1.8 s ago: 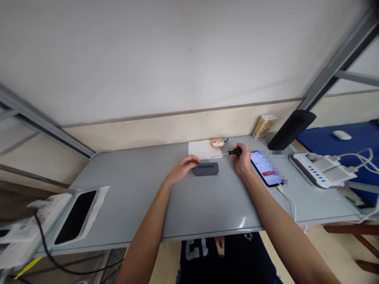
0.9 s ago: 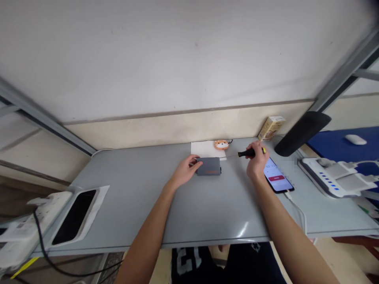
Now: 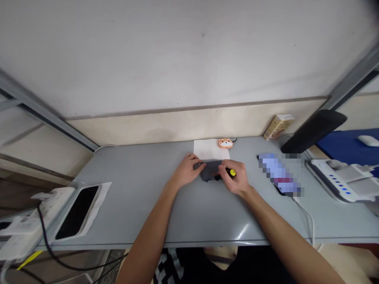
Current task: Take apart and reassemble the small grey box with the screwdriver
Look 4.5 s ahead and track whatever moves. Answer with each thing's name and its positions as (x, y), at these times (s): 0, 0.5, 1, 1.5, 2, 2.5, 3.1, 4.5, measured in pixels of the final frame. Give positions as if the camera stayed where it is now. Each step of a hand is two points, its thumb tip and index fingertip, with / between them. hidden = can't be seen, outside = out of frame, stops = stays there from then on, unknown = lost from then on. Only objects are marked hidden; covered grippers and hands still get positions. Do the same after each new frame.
black and yellow screwdriver: (224, 174) (225, 173) (233, 166) (237, 157) (240, 154) (239, 153) (232, 161) (236, 155)
grey box cover with red lettering: (211, 170) (212, 169) (215, 170) (213, 170) (213, 170) (212, 172) (205, 177) (203, 184)
left hand: (206, 165)/(206, 165) (205, 163)/(206, 163) (211, 170)/(212, 169) (201, 153)/(201, 155) (199, 153)/(200, 153) (209, 174)/(210, 160) (203, 164)/(213, 163) (201, 154)/(202, 153)
right hand: (220, 167)/(224, 178) (224, 162)/(225, 174) (237, 152)/(233, 164) (244, 146)/(239, 155) (248, 145)/(243, 152) (248, 143)/(242, 151) (236, 149)/(236, 160) (245, 144)/(239, 152)

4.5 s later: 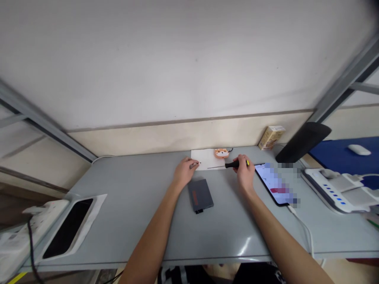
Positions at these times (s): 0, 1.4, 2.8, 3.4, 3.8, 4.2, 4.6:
black and yellow screwdriver: (232, 165) (238, 174) (216, 183) (232, 176) (227, 178) (217, 184) (222, 182)
grey box cover with red lettering: (201, 195) (211, 188) (211, 184) (224, 182) stops
left hand: (198, 164)/(199, 163) (207, 194)/(210, 180) (204, 201)/(208, 175) (199, 200)/(206, 175) (195, 201)/(205, 176) stops
right hand: (240, 154)/(235, 162) (242, 160)/(242, 170) (220, 172)/(217, 183) (239, 161)/(235, 173) (234, 164)/(229, 177) (215, 174)/(214, 183) (224, 168)/(221, 180)

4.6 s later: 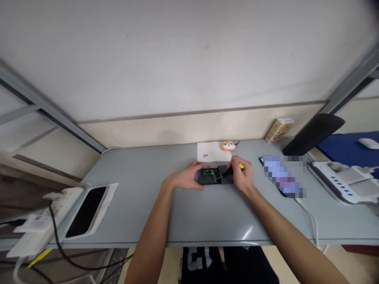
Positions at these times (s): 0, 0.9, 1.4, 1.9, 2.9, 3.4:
black and yellow screwdriver: (229, 172) (237, 161) (237, 159) (238, 160) (235, 160) (243, 156)
green circuit board: (212, 174) (212, 174) (212, 174) (212, 174) (215, 175) (220, 172)
left hand: (203, 190)/(212, 167) (211, 169)/(211, 172) (217, 154)/(217, 155) (216, 155)/(217, 152) (217, 182)/(217, 160) (221, 182)/(221, 164)
right hand: (232, 158)/(229, 171) (246, 149)/(239, 157) (246, 148)/(240, 156) (247, 149)/(240, 157) (244, 148)/(238, 155) (253, 145)/(245, 152)

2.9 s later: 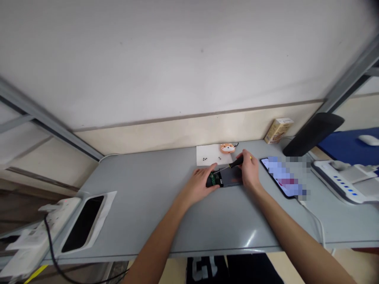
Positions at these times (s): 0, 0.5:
black and yellow screwdriver: (236, 163) (243, 158)
right hand: (244, 151)/(238, 158) (253, 146)/(245, 154)

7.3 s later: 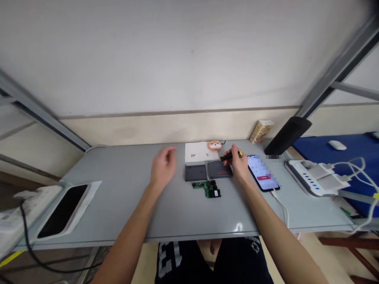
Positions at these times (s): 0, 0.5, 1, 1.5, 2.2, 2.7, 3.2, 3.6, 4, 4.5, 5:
black and yellow screwdriver: (228, 157) (225, 157) (224, 154) (220, 158) (223, 157) (238, 156) (217, 192) (215, 194) (212, 151) (219, 151) (213, 161)
green circuit board: (208, 188) (208, 188) (208, 188) (208, 188) (208, 188) (208, 188) (207, 189) (207, 189) (200, 144) (209, 145) (202, 157)
right hand: (233, 144)/(228, 153) (231, 145)/(226, 155) (222, 150)/(224, 152) (218, 152)/(220, 154) (222, 151)/(223, 153) (236, 148)/(238, 151) (212, 197)/(206, 182) (211, 201)/(208, 192) (201, 157)/(202, 149) (209, 153)/(211, 148) (205, 164)/(204, 160)

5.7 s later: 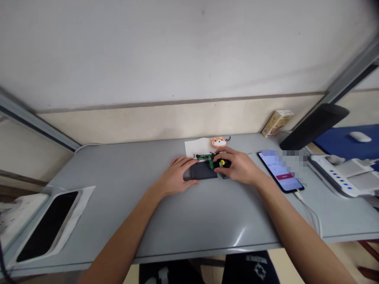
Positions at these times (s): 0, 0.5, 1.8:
left hand: (198, 180)/(199, 162) (187, 163)/(192, 157) (187, 159)/(188, 161)

